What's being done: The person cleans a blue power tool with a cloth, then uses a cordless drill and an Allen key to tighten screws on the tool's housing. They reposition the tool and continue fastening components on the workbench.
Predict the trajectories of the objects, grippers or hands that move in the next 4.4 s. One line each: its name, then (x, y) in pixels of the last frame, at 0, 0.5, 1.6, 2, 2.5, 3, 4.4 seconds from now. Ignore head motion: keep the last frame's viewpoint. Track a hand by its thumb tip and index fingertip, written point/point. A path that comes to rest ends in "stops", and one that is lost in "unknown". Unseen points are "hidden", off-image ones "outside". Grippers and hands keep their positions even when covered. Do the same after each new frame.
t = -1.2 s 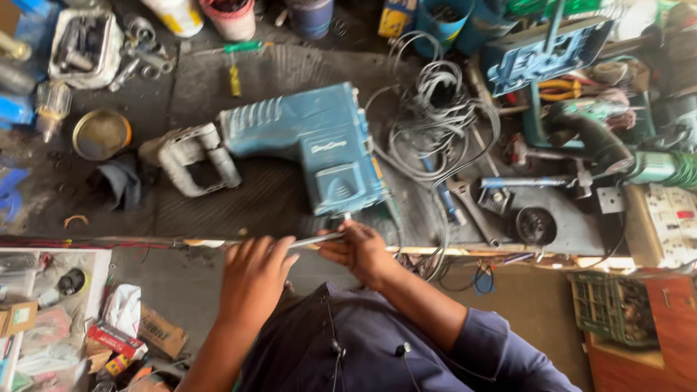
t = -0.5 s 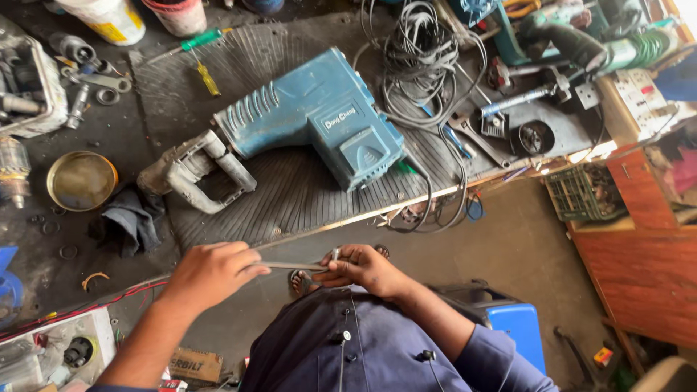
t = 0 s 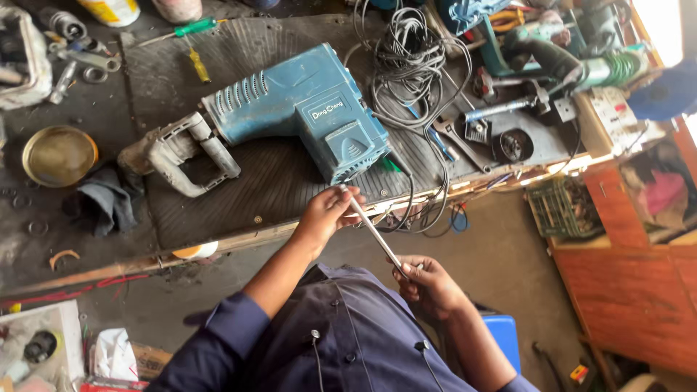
long silver Allen key: (375, 232) (375, 218) (381, 211) (381, 215) (382, 215) (378, 215) (371, 216)
left hand: (346, 197)/(355, 194) (355, 183)/(362, 176) (387, 217)/(390, 211) (382, 214)/(383, 204) (380, 216)/(376, 196) (388, 219)/(388, 210) (343, 177)/(351, 174)
right hand: (403, 267)/(388, 260) (394, 262)/(387, 253) (420, 240)/(398, 243) (410, 262)/(406, 233) (422, 239)/(396, 243) (402, 279)/(421, 222) (386, 246)/(376, 244)

